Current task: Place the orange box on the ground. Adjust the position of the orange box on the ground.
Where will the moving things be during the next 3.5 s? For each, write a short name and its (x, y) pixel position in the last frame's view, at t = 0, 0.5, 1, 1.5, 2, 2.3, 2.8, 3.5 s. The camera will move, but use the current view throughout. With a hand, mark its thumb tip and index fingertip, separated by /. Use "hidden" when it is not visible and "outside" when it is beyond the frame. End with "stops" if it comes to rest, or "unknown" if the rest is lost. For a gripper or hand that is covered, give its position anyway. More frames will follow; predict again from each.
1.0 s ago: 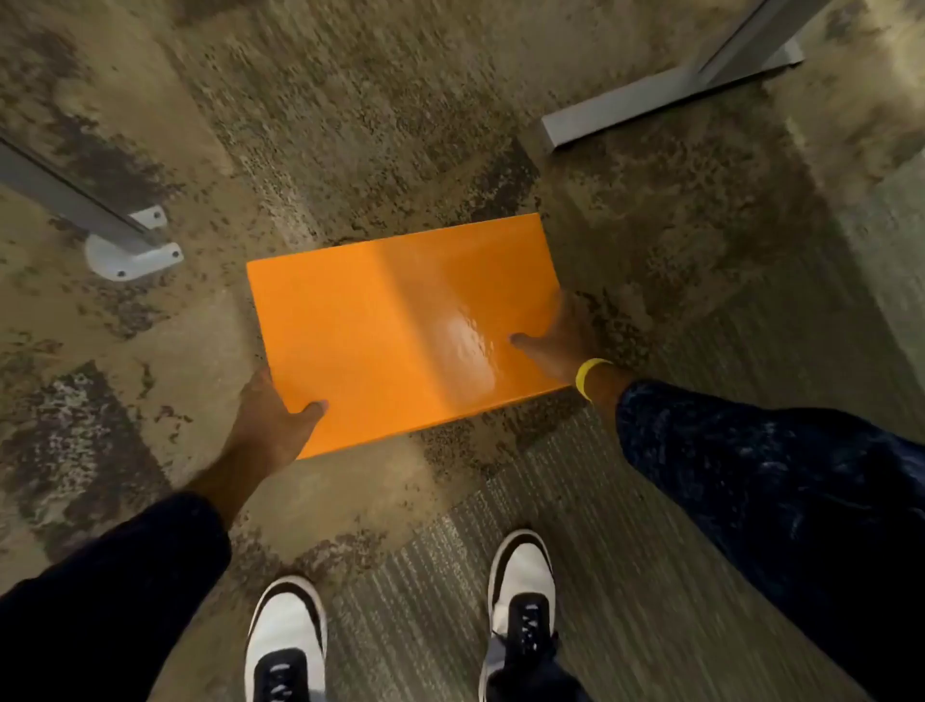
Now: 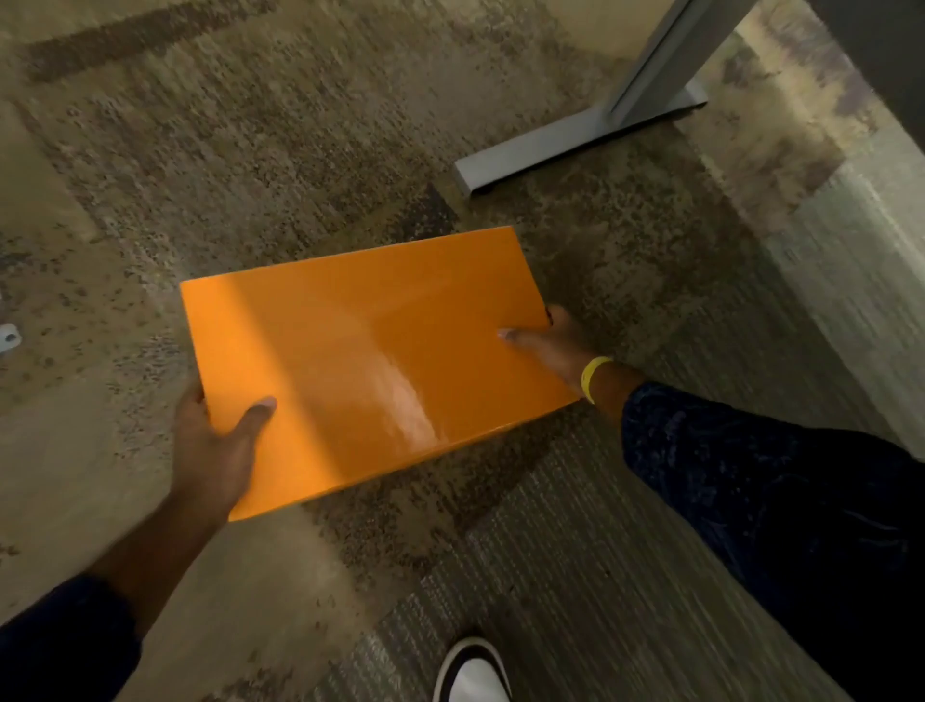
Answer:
orange box: (379, 365) (484, 293) (543, 272) (548, 274) (555, 262) stops
left hand: (268, 398)/(231, 378) (406, 340)/(374, 297) (482, 322)/(431, 280) (479, 339)/(427, 284) (439, 399)/(392, 294) (483, 375)/(446, 270) (521, 313)/(484, 228) (480, 273)/(429, 221)
right hand: (499, 332)/(523, 311) (574, 254)/(619, 232) (565, 255)/(609, 222) (556, 276)/(605, 235) (522, 345)/(577, 279) (525, 348)/(574, 288) (549, 321)/(596, 277) (549, 301)/(591, 333)

